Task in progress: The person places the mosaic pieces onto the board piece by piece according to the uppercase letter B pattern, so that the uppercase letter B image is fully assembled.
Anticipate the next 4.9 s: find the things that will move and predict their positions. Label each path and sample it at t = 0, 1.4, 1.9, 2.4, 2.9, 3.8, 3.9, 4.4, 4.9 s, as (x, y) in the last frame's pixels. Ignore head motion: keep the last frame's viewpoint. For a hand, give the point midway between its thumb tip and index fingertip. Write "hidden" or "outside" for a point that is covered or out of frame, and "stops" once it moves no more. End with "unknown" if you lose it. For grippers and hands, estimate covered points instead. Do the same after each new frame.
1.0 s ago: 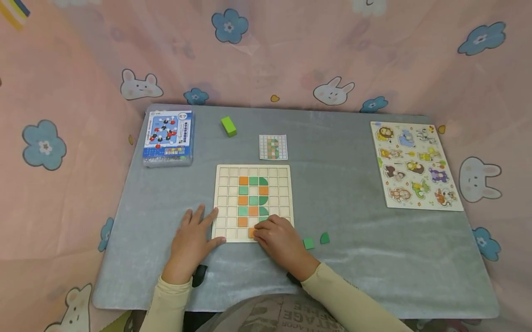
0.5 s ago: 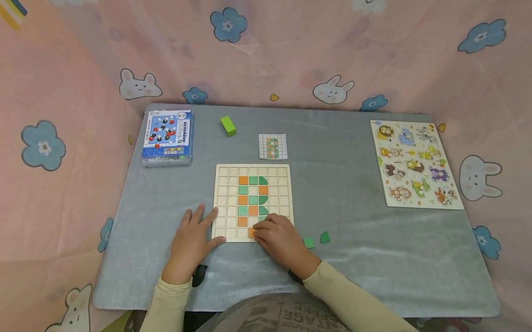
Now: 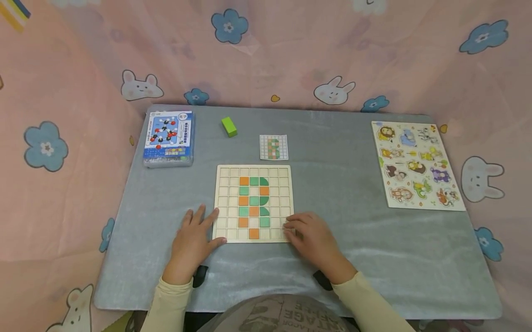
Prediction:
green quarter-circle tile: (326, 239) (326, 239) (326, 239) (326, 239) (327, 239) (322, 239) (322, 239) (310, 237) (264, 234)
right hand: (291, 230) (251, 235) (251, 237) (262, 233) (328, 236) (326, 238) (325, 238) (313, 237) (271, 237)

